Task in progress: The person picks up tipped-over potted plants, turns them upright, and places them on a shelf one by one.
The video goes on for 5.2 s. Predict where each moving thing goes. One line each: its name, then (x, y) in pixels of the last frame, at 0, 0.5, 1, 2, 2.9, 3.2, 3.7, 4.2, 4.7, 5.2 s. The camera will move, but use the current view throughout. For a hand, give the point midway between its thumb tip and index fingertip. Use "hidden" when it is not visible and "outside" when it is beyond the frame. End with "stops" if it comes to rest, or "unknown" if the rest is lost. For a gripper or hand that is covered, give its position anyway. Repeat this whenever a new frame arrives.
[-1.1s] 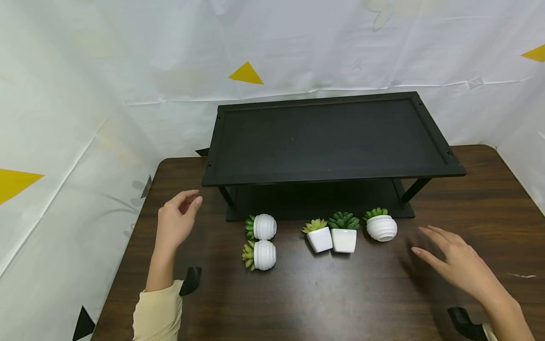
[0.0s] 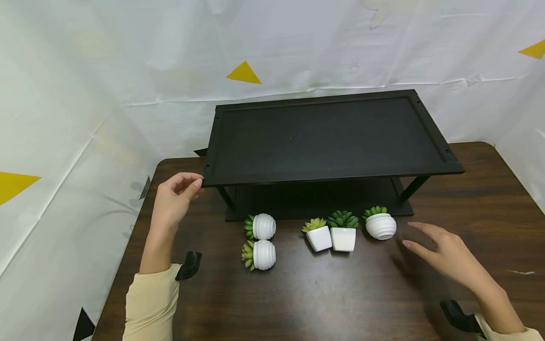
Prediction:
green succulent in round ribbed white pot: (380, 224) (380, 224) (380, 224) (381, 224) (384, 231) (385, 234) (385, 236) (385, 232) stops
right hand: (402, 229) (388, 220) (383, 217) (385, 218) (388, 227) (389, 232) (387, 233) (386, 229) (382, 228) (381, 229)

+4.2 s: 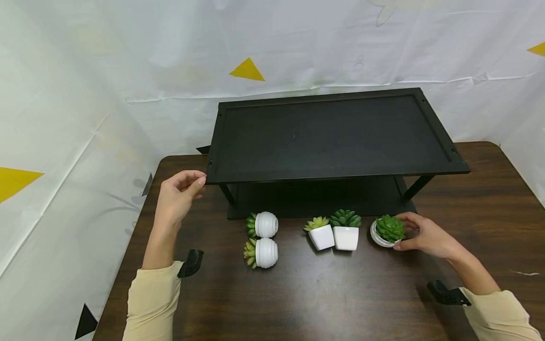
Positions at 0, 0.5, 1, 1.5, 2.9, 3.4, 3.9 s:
green succulent in round ribbed white pot: (387, 231) (388, 231) (386, 231) (385, 231) (392, 212) (385, 200) (369, 186)
right hand: (389, 229) (385, 228) (383, 228) (384, 228) (392, 214) (387, 201) (371, 189)

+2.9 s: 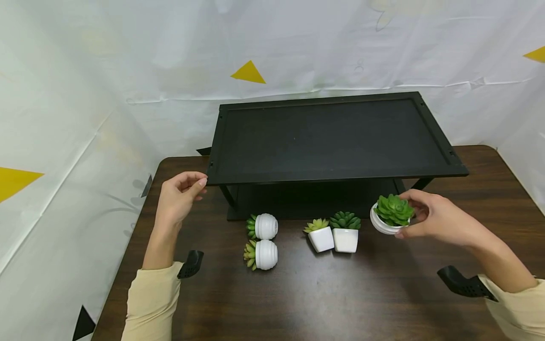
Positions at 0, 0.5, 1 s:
green succulent in round ribbed white pot: (391, 214) (385, 202) (369, 188)
right hand: (392, 216) (386, 203) (371, 191)

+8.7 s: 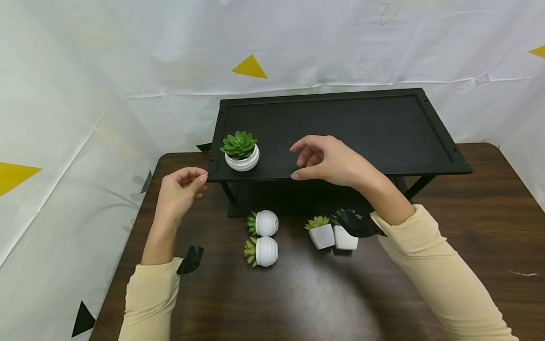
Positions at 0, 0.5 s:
right hand: (295, 165) (309, 176)

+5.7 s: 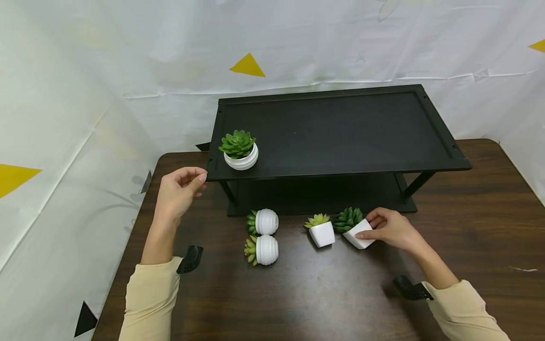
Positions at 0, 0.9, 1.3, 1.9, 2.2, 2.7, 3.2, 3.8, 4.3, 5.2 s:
dark green succulent in square white pot: (355, 228) (357, 227) (357, 227) (358, 224) (359, 222) (361, 222) (369, 222) (372, 223) stops
right hand: (359, 227) (356, 225) (357, 224) (361, 220) (363, 220) (368, 220) (376, 220) (379, 220) (376, 224) (376, 226)

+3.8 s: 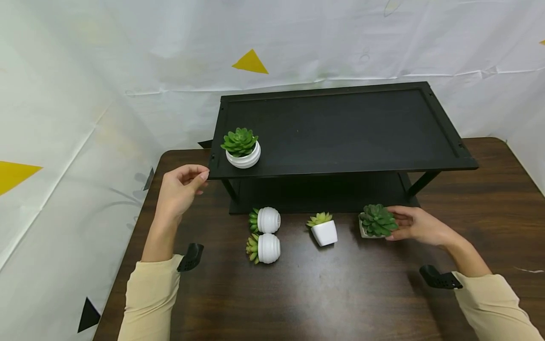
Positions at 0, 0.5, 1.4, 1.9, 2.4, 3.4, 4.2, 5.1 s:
dark green succulent in square white pot: (376, 223) (377, 222) (376, 224) (378, 224) (380, 225) (382, 215) (372, 197) (347, 175)
right hand: (382, 220) (379, 223) (379, 225) (382, 225) (384, 226) (388, 218) (380, 199) (356, 180)

